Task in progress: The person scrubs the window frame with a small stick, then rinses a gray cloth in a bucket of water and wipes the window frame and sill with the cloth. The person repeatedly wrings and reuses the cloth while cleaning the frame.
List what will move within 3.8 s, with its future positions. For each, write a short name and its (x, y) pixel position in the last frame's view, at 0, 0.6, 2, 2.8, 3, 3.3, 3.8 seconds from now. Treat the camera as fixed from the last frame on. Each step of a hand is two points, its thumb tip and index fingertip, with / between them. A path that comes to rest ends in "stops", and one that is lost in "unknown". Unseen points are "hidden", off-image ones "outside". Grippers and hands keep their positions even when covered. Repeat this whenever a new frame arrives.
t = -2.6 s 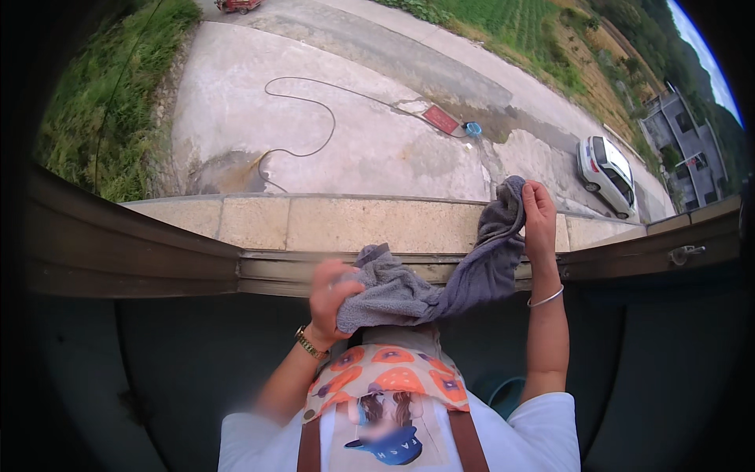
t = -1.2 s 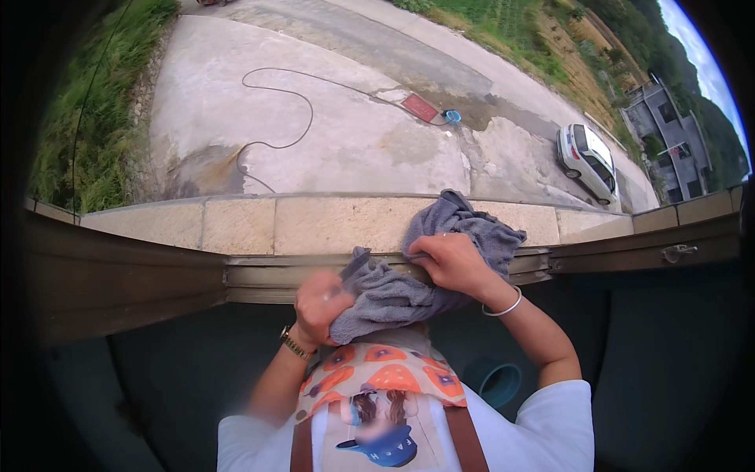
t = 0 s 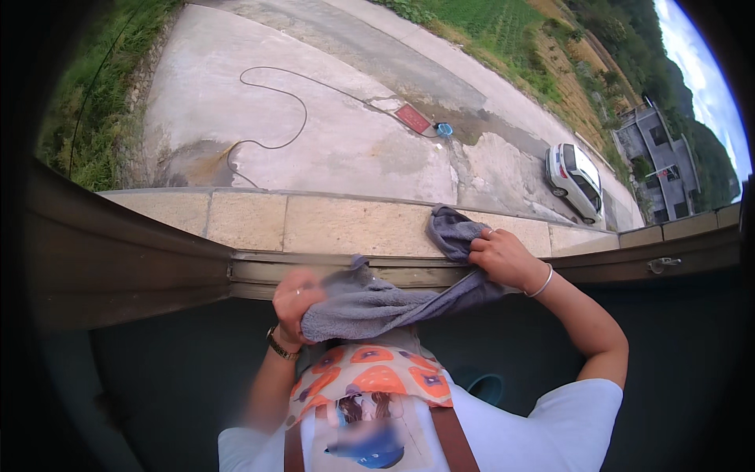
gray cloth: (403, 302) (425, 272) (398, 274) (484, 316) (464, 318) (453, 369) (489, 412)
left hand: (335, 313)/(323, 298) (331, 314)/(318, 299) (337, 326)/(336, 301) (427, 353)/(432, 347) (421, 349)/(429, 341) (425, 358)/(428, 352) (528, 427)/(529, 421)
right hand: (485, 264)/(478, 263) (393, 258)/(381, 250) (327, 242)/(325, 223) (522, 279)/(527, 269) (495, 306)/(500, 295) (484, 374)/(486, 368) (463, 418)/(474, 413)

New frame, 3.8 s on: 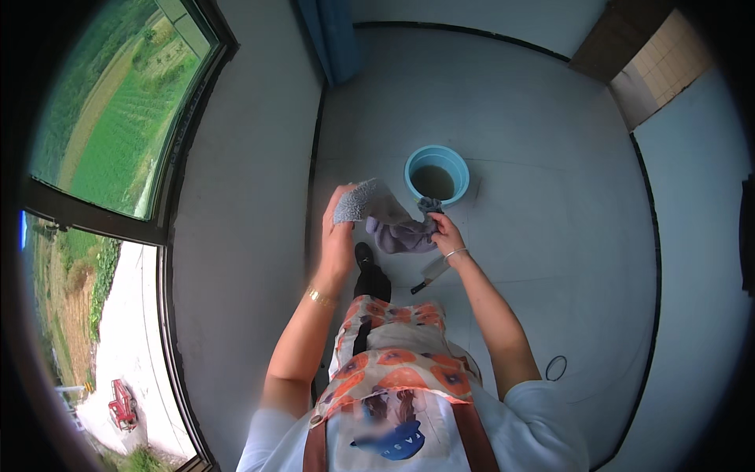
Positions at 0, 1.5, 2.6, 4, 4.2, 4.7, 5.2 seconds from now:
gray cloth: (387, 224) (441, 205) (440, 194) (436, 184) (439, 166) (446, 182) (439, 190)
left hand: (357, 207)/(367, 190) (454, 189)/(450, 183) (437, 179)/(434, 186) (427, 171)/(422, 182) (427, 164)/(424, 179) (441, 182)/(443, 183) (429, 172)/(425, 183)
right hand: (428, 231)/(426, 213) (439, 211)/(441, 207) (439, 198)/(443, 198) (436, 190)/(440, 185) (450, 176)/(458, 172) (446, 176)/(449, 171) (444, 195)/(444, 190)

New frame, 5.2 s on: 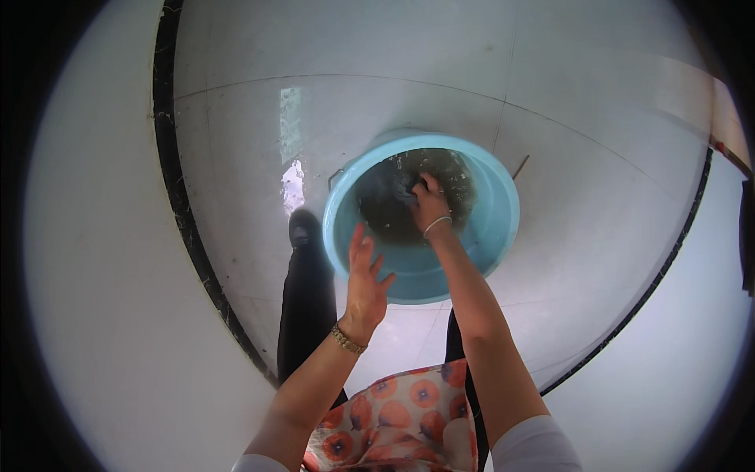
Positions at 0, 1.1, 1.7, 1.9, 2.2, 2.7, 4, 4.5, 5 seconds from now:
gray cloth: (403, 189) (429, 272) (434, 263) (432, 268) (431, 306) (492, 443) (504, 338) outside outside
left hand: (365, 241)/(360, 229) (377, 260)/(432, 258) (436, 304)/(415, 254) (429, 296)/(398, 250) (393, 311)/(388, 275) outside (503, 375)/(506, 375) outside outside
right hand: (412, 203)/(415, 192) (464, 215)/(431, 204) (446, 241)/(434, 225) (459, 241)/(451, 240) (484, 275)/(463, 268) (496, 364)/(465, 375) (460, 330)/(455, 311) outside/(440, 414) outside

